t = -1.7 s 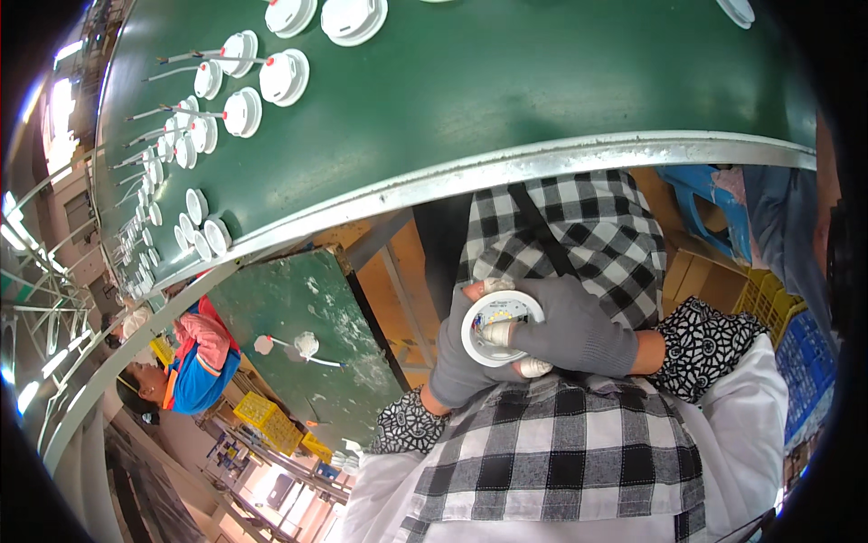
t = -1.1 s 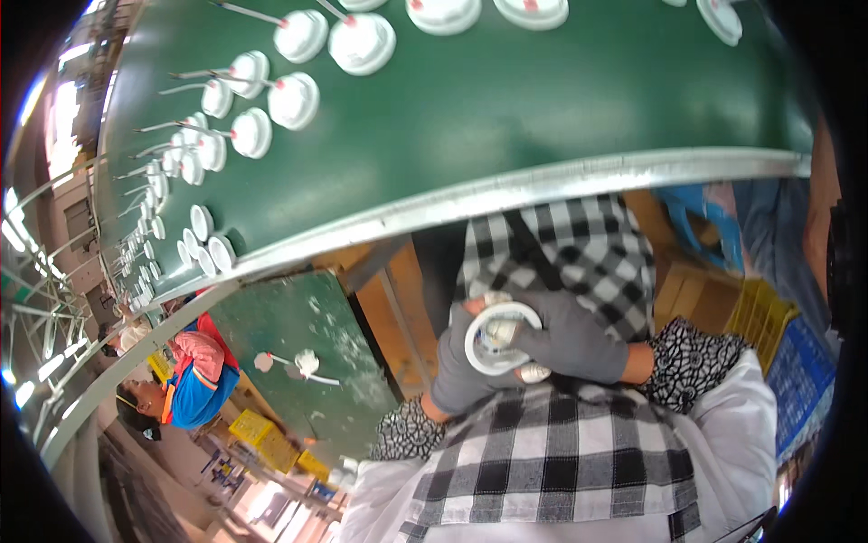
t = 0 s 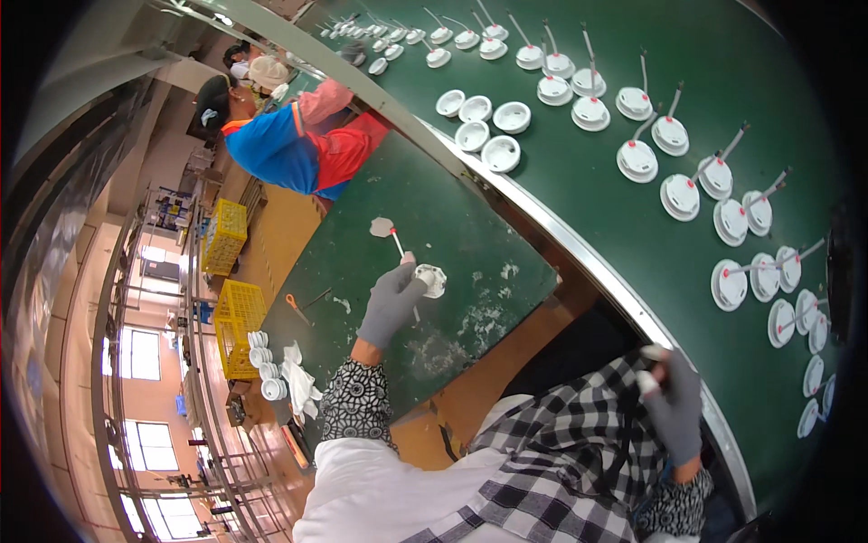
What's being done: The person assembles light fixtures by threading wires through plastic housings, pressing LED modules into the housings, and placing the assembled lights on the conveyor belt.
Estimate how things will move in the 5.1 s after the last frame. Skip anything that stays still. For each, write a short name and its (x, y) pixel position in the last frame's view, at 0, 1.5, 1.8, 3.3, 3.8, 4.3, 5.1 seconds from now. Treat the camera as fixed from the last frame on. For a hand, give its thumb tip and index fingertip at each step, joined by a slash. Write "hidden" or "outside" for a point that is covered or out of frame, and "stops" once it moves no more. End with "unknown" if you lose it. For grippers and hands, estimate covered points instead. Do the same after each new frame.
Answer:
white round plastic housing: (511, 118) (511, 118) (511, 118) (627, 410) (586, 435) (606, 424) (639, 400)
LED module with white cable: (430, 281) (688, 393) (760, 383) (739, 447) (707, 458) (643, 444) (660, 427)
left hand: (428, 283)/(426, 285) (578, 374)/(579, 362) (544, 211)/(558, 193) (609, 440)/(644, 375) (555, 445)/(608, 431) (576, 431)/(616, 432) (605, 430)/(622, 407)
right hand: (642, 379)/(651, 352) (691, 389)/(679, 393) (756, 381)/(749, 375) (732, 450)/(737, 434) (695, 478)/(695, 460) (639, 460)/(639, 438) (642, 443)/(647, 417)

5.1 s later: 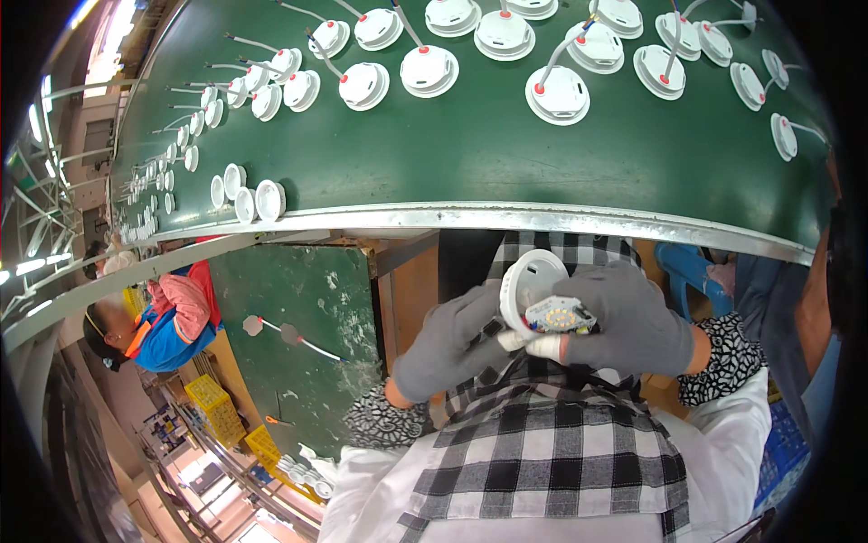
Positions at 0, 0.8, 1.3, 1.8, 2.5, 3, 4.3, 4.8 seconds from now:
white round plastic housing: (532, 289) (496, 318) (534, 300) (572, 339) (566, 388) (543, 340) (525, 371) (526, 369)
LED module with white cable: (559, 315) (531, 334) (558, 303) hidden hidden (555, 343) (524, 371) (526, 366)
left hand: (516, 349)/(515, 313) (497, 350)/(496, 316) (507, 353)/(514, 321) (525, 373)/(502, 381) (534, 386)/(530, 420) (548, 376)/(536, 307) (540, 418)/(538, 324) (515, 369)/(525, 331)
right hand: (548, 350)/(538, 312) (551, 350)/(538, 317) (552, 347)/(550, 240) (580, 390)/(543, 312) (572, 437)/(545, 365) (530, 383)/(546, 311) (569, 395)/(549, 381) (550, 362)/(534, 331)

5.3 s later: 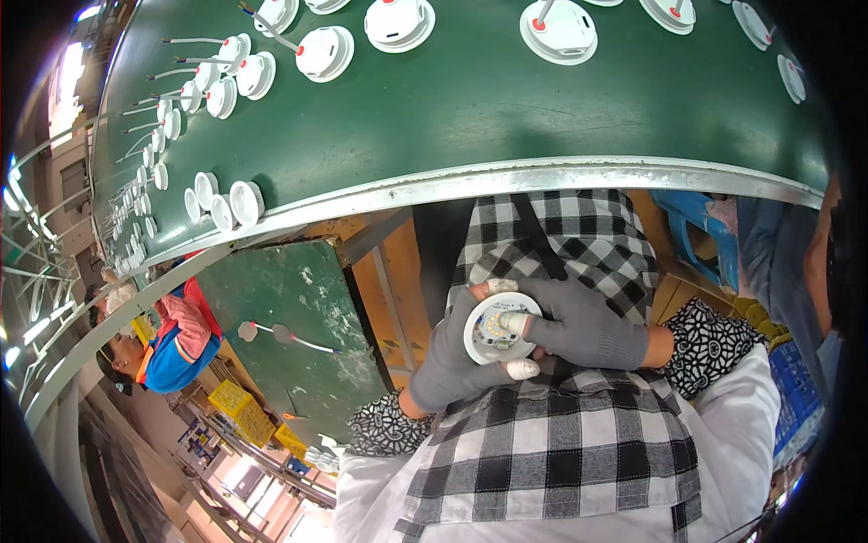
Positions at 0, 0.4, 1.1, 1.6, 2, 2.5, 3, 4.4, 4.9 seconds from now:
white round plastic housing: (502, 330) (504, 317) (516, 322) (510, 319) (508, 318) (507, 322) (516, 332) (540, 41) (540, 41)
LED module with white cable: (282, 333) (282, 333) (282, 333) (282, 333) (282, 333) (282, 333) (282, 333) (282, 333) (306, 328)
left hand: (526, 361)/(505, 286) (537, 364)/(498, 276) (539, 378)/(508, 281) (540, 368)/(501, 278) (536, 365)/(492, 275) (531, 370)/(498, 281) (531, 377)/(503, 284) (342, 305)/(312, 304) (302, 329)/(298, 334)
right hand: (518, 324)/(503, 297) (518, 315)/(497, 296) (512, 316)/(501, 290) (503, 327)/(498, 299) (504, 315)/(486, 284) (502, 318)/(487, 287) (510, 320)/(501, 300) (611, 40)/(575, 2) (501, 240)/(474, 217)

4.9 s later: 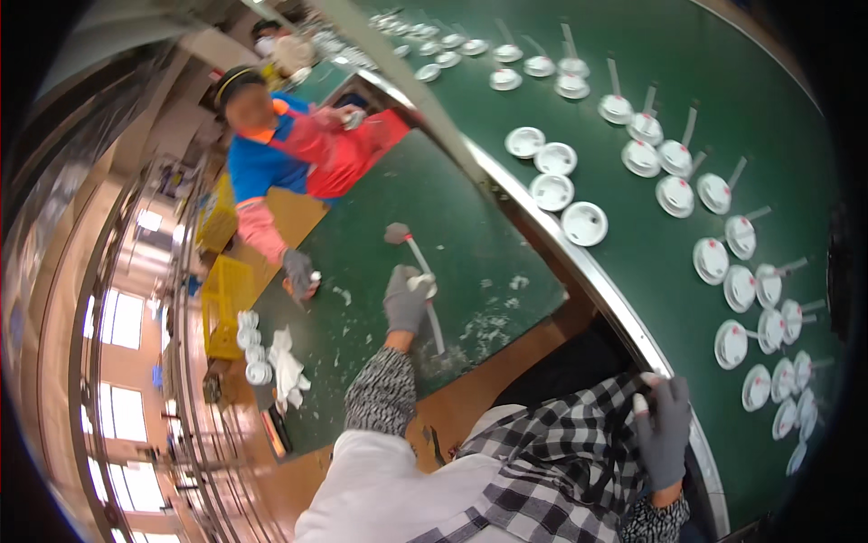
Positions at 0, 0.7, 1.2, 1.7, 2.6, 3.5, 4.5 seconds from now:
white round plastic housing: (585, 224) (585, 224) (585, 224) (585, 224) (585, 224) (585, 224) (675, 345)
LED module with white cable: (423, 285) (602, 418) (645, 420) (647, 420) (627, 447) (668, 441) (719, 388)
left hand: (424, 283)/(412, 279) (578, 443)/(614, 417) (589, 443)/(595, 431) (590, 425)/(597, 418) (601, 447)/(599, 449) (573, 407)/(583, 398) (660, 325)/(666, 306)
right hand: (640, 402)/(645, 381) (605, 411)/(594, 395) (612, 440)/(605, 440) (632, 448)/(617, 446) (633, 442)/(619, 446) (670, 433)/(658, 437) (717, 388)/(712, 378)

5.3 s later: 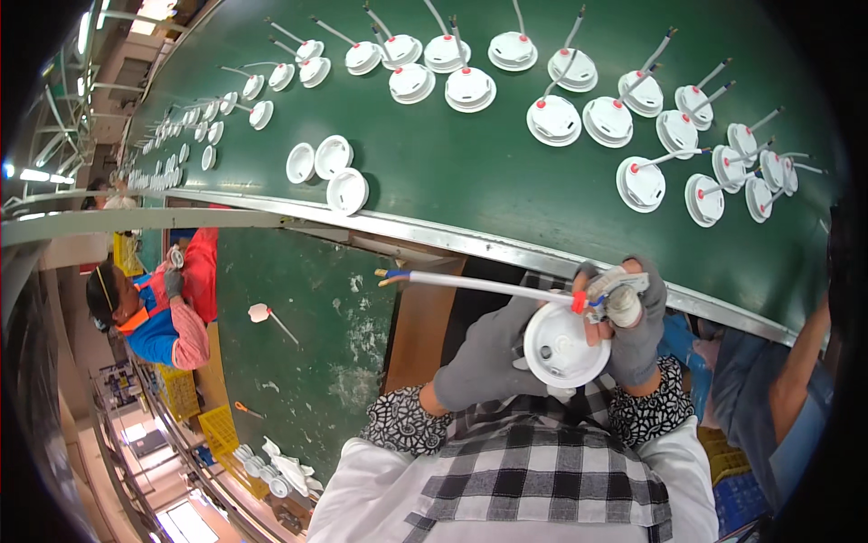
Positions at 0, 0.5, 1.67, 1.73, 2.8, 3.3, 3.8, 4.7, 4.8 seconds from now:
white round plastic housing: (566, 345) (491, 324) (507, 345) (508, 345) (529, 358) (542, 395) (548, 391) (569, 425) (567, 432)
LED module with white cable: (617, 288) (655, 364) (524, 368) (527, 358) (535, 362) hidden hidden hidden hidden
left hand: (557, 390)/(550, 303) (506, 350)/(468, 292) (521, 389)/(497, 313) (526, 393)/(493, 312) (492, 379)/(501, 354) (507, 412)/(515, 393) (518, 420)/(528, 399) (510, 394)/(518, 426) (508, 393)/(505, 432)
right hand: (600, 317)/(615, 271) (633, 373)/(633, 360) (530, 386)/(527, 347) (527, 384)/(527, 325) (533, 407)/(550, 308) (551, 419)/(549, 360) (539, 423)/(548, 353) (553, 454)/(552, 398) (553, 459)/(551, 406)

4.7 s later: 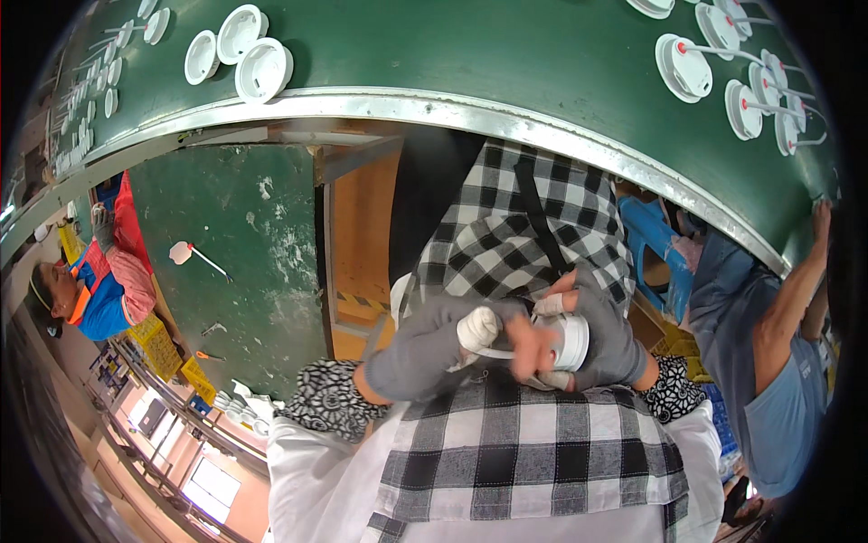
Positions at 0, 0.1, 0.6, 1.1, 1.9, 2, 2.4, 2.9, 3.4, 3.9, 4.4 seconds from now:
white round plastic housing: (564, 342) (562, 350) (562, 295) (524, 326) (509, 310) (509, 313) (496, 280) (505, 273) (502, 279) (584, 164) outside
LED module with white cable: hidden hidden hidden (529, 324) (509, 312) (510, 313) (495, 277) (501, 269) (498, 277) hidden hidden
left hand: (492, 323)/(507, 368) (487, 320)/(487, 375) (517, 308)/(506, 243) (527, 389)/(526, 270) (525, 374)/(512, 258) (520, 346)/(515, 254) (489, 267)/(501, 238) (526, 333)/(499, 226) (528, 323)/(498, 228) (426, 222)/(333, 167) (211, 270)/(193, 280)
right hand: (545, 378)/(541, 308) (545, 384)/(541, 318) (535, 332)/(544, 263) (565, 352)/(555, 328) (555, 347)/(541, 330) (552, 329)/(536, 311) (524, 296)/(511, 265) (516, 266)/(498, 247) (513, 281)/(501, 251) (592, 174)/(581, 139) (617, 76)/(601, 22)

